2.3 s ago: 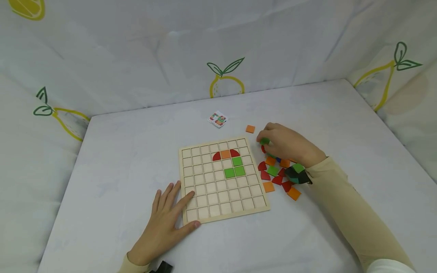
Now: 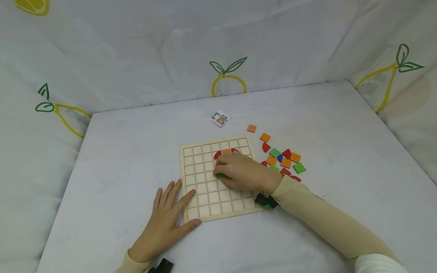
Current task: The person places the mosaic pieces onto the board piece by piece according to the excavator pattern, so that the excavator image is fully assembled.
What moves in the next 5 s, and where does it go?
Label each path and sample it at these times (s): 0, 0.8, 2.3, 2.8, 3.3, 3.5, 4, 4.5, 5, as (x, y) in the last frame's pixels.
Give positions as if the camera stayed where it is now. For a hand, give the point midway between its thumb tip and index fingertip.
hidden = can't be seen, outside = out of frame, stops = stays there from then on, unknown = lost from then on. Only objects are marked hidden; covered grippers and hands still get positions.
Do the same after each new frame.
teal-green square tile: (274, 152) (274, 152) (274, 152) (274, 152) (272, 140) (272, 141) (268, 131) (241, 139) (221, 150)
right hand: (222, 179) (228, 169) (272, 141) (279, 146) (276, 141) (276, 141) (270, 135) (245, 142) (225, 154)

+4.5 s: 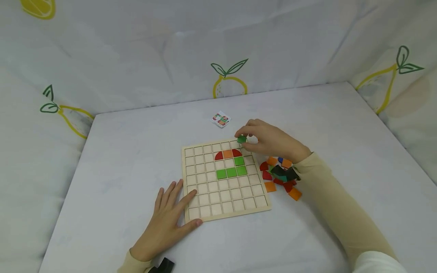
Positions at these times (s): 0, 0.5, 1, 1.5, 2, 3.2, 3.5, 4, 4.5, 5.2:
teal-green square tile: (242, 140) (222, 151) (220, 163) stops
right hand: (245, 143) (226, 154) (223, 166) (223, 167) (231, 156) (230, 154) (229, 156) (239, 152) (256, 138) (270, 137)

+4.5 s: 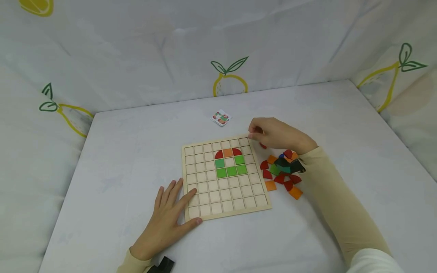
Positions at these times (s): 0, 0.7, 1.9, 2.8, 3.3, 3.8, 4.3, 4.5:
red quarter-circle tile: (263, 146) (263, 143) (257, 140) (233, 154) (230, 162) stops
right hand: (256, 137) (270, 136) (265, 143) (242, 153) (237, 160) (235, 161) (240, 152) (249, 141)

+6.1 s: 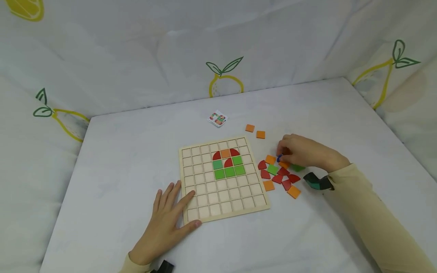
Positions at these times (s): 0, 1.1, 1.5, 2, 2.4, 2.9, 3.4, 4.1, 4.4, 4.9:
blue semicircle tile: (279, 158) (251, 150) (248, 157) stops
right hand: (284, 161) (255, 150) (252, 156) (252, 157) (251, 158) (252, 160) (252, 160) (252, 161) (252, 159) (267, 149)

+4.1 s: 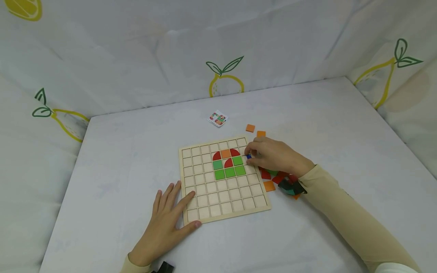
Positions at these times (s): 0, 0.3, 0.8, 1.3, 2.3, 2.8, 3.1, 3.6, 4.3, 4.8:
orange square tile: hidden hidden hidden hidden (294, 157) (294, 157) (294, 157) (295, 157) (295, 155) (291, 147)
right hand: (252, 161) (253, 160) (267, 149) (274, 158) (280, 151) (302, 158) (306, 163) (304, 165) (298, 158) (294, 151)

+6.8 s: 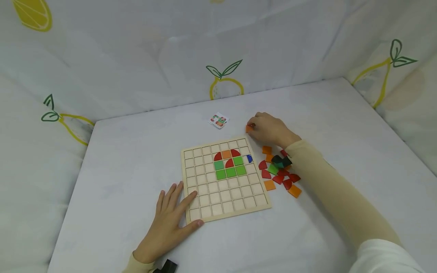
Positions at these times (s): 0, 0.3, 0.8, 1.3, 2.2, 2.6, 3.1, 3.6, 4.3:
orange square tile: (250, 129) (252, 138) (252, 161) (251, 167) stops
orange square tile: (267, 150) (267, 150) (267, 150) (267, 150) (267, 150) (267, 150) (267, 148) (265, 148) (251, 159)
right hand: (255, 130) (255, 141) (256, 165) (255, 171) (259, 164) (271, 154) (270, 151) (269, 151) (254, 163)

